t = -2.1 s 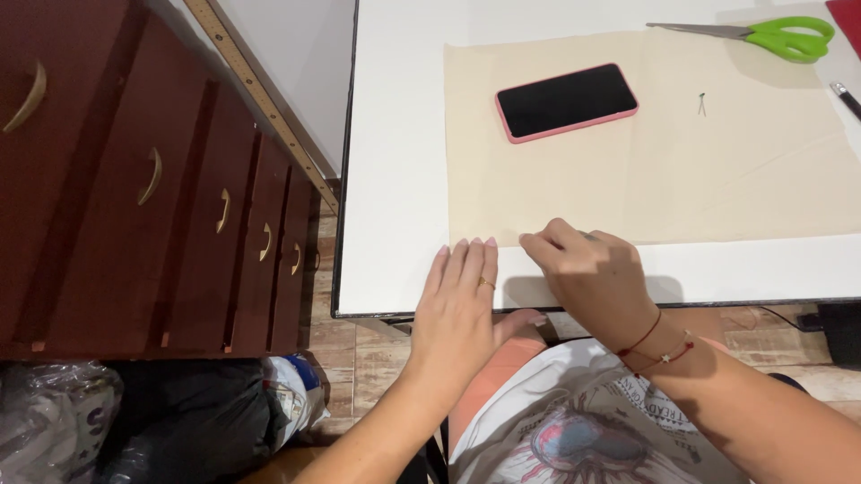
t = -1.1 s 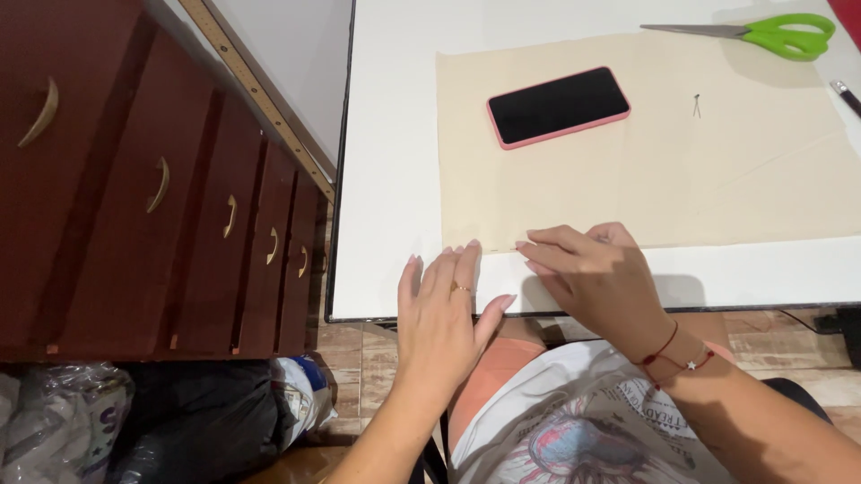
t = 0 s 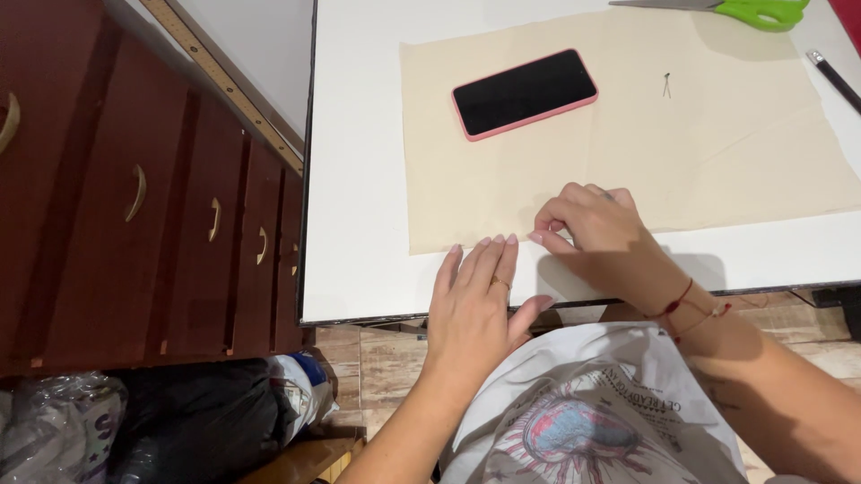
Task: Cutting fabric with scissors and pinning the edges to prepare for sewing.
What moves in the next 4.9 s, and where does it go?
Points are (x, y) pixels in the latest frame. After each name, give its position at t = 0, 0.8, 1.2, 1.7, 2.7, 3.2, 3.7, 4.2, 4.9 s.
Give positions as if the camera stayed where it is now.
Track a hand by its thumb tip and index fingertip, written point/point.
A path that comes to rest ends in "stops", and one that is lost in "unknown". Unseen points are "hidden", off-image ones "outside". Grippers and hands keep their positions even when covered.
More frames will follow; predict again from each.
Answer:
left hand: (549, 299)/(514, 240) (578, 309)/(537, 235) (585, 303)/(547, 232) (600, 305)/(560, 232) (640, 305)/(600, 230) (667, 309)/(619, 226) (686, 307)/(639, 221) (709, 313)/(657, 220) (728, 311)/(670, 217)
right hand: (536, 235)/(546, 234) (561, 236)/(571, 233) (574, 231)/(582, 235) (590, 226)/(595, 233) (632, 231)/(640, 224) (649, 230)/(656, 223) (667, 226)/(678, 224) (684, 224)/(697, 223) (685, 74)/(674, 77)

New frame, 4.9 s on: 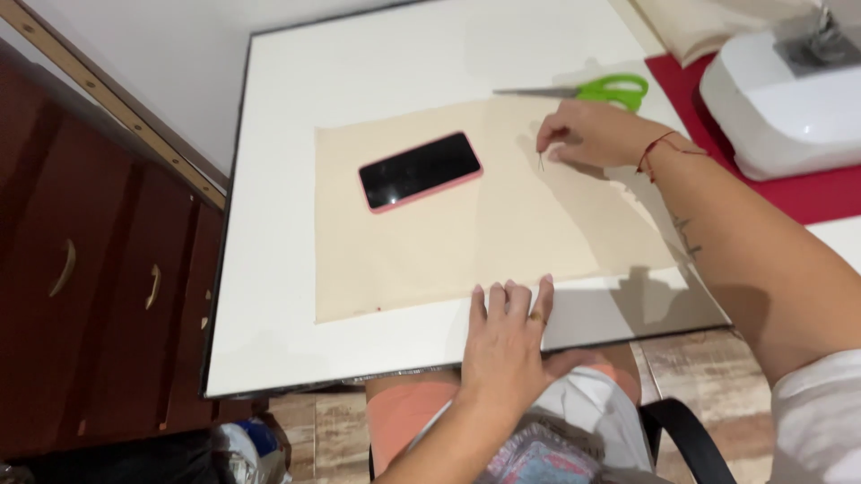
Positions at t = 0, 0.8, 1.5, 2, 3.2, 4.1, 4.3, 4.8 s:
sewing pin: (541, 159) (533, 151) (551, 275) (542, 273) (533, 283) (530, 276) (536, 285) (474, 297)
left hand: (595, 357)/(544, 273) (586, 344)/(539, 271) (591, 343)/(542, 274) (588, 350)/(539, 277) (563, 370)/(522, 316) (570, 355)/(526, 337) (551, 350)/(509, 338) (432, 269)/(397, 238)
right hand: (551, 150)/(544, 151) (545, 147)/(540, 152) (567, 286)/(555, 274) (574, 283)/(554, 273) (558, 288)/(544, 284) (554, 276)/(541, 271) (559, 287)/(550, 273) (544, 306)/(533, 290)

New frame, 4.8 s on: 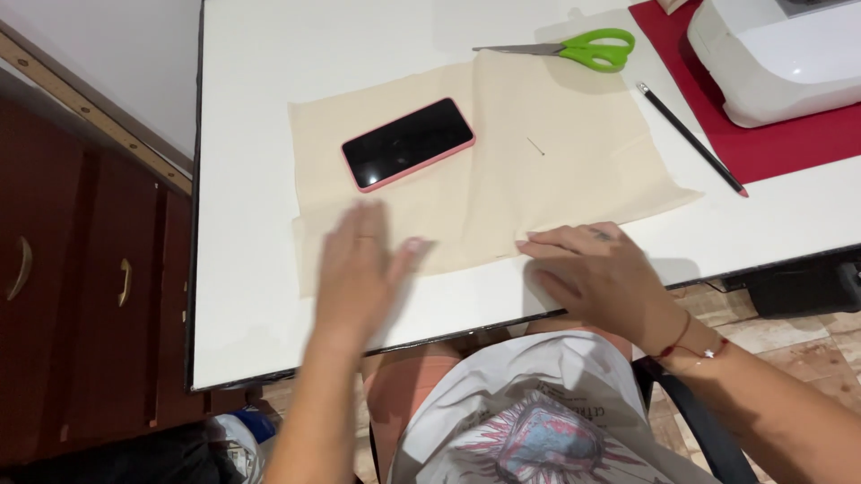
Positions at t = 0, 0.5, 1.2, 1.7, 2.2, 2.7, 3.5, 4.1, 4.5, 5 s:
beige fabric piece: (475, 161) (450, 174) (454, 176) (454, 178) (456, 177) (463, 177) (464, 174) (464, 175) (463, 172) (458, 177)
sewing pin: (535, 147) (535, 147) (535, 147) (535, 147) (535, 147) (535, 147) (535, 147) (535, 147) (535, 147) (511, 166)
left hand: (421, 246)/(382, 216) (365, 249)/(322, 207) (545, 331)/(515, 271) (561, 329)/(537, 268) (581, 342)/(557, 264) (601, 348)/(570, 265) (627, 333)/(605, 256) (650, 334)/(619, 251) (661, 336)/(638, 248) (653, 328)/(627, 257)
right hand: (538, 277)/(526, 262) (548, 288)/(536, 244) (535, 272)/(546, 269) (554, 271)/(567, 270) (580, 266)/(585, 271) (604, 263)/(605, 269) (628, 257)/(640, 261) (638, 257)/(659, 261) (635, 233)/(650, 228) (514, 181)/(521, 179)

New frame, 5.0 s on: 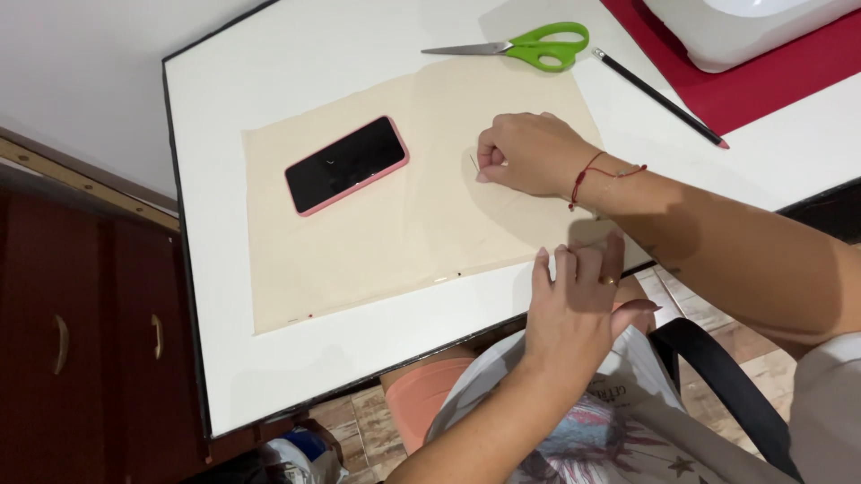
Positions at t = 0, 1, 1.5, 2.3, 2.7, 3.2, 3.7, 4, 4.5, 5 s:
beige fabric piece: (425, 186) (424, 185) (431, 181) (434, 178) (432, 178) (432, 177) (433, 176) (433, 176) (417, 181) (378, 172)
sewing pin: (475, 164) (559, 149) (625, 225) (615, 229) (607, 230) (599, 229) (581, 233) (608, 232) (582, 232) (556, 232)
left hand: (652, 302)/(611, 234) (654, 300)/(611, 229) (657, 301)/(613, 226) (647, 309)/(601, 253) (645, 311)/(600, 256) (643, 310)/(596, 252) (642, 312)/(592, 261) (639, 307)/(589, 271) (524, 279)/(502, 233) (352, 207)/(325, 151)
right hand: (485, 176)/(492, 172) (572, 166)/(561, 152) (644, 229)/(635, 223) (637, 231)/(635, 232) (644, 236)/(623, 230) (629, 221)/(612, 227) (603, 229)/(598, 224) (633, 241)/(623, 227) (614, 234)/(613, 214) (523, 87)/(510, 42)

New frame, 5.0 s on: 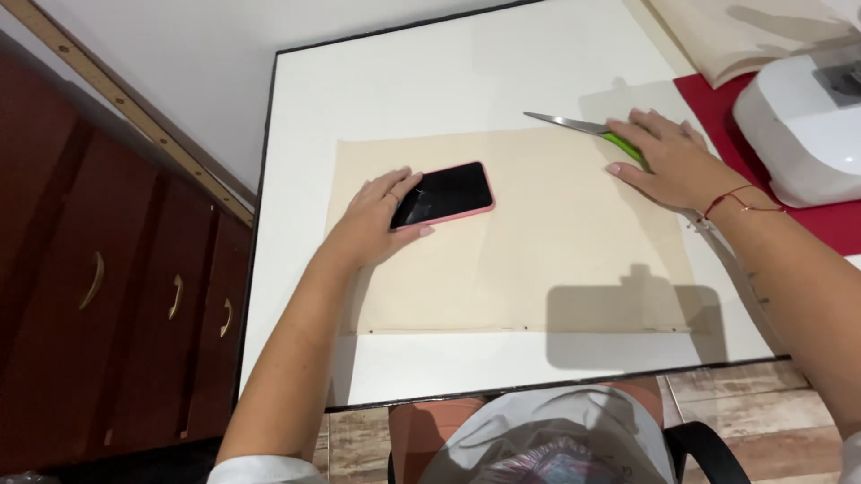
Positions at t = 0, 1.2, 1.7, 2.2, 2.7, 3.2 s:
beige fabric piece: (511, 229) (511, 229) (469, 205) (451, 82) (442, 102) (442, 102)
beige fabric piece: (740, 30) outside outside outside outside (492, 224)
phone in pink case: (441, 196) (399, 87) (389, 81) stops
green-handled scissors: (605, 132) (649, 84) stops
left hand: (428, 230)/(416, 173) (401, 117)/(370, 90) (450, 155)/(425, 128) (424, 16)/outside (452, 188)/(453, 135) (399, 320)/(429, 293)
right hand: (615, 167)/(611, 125) (672, 69)/(689, 45) (715, 25)/(713, 30) outside (658, 1)/outside (573, 299)/(545, 271)

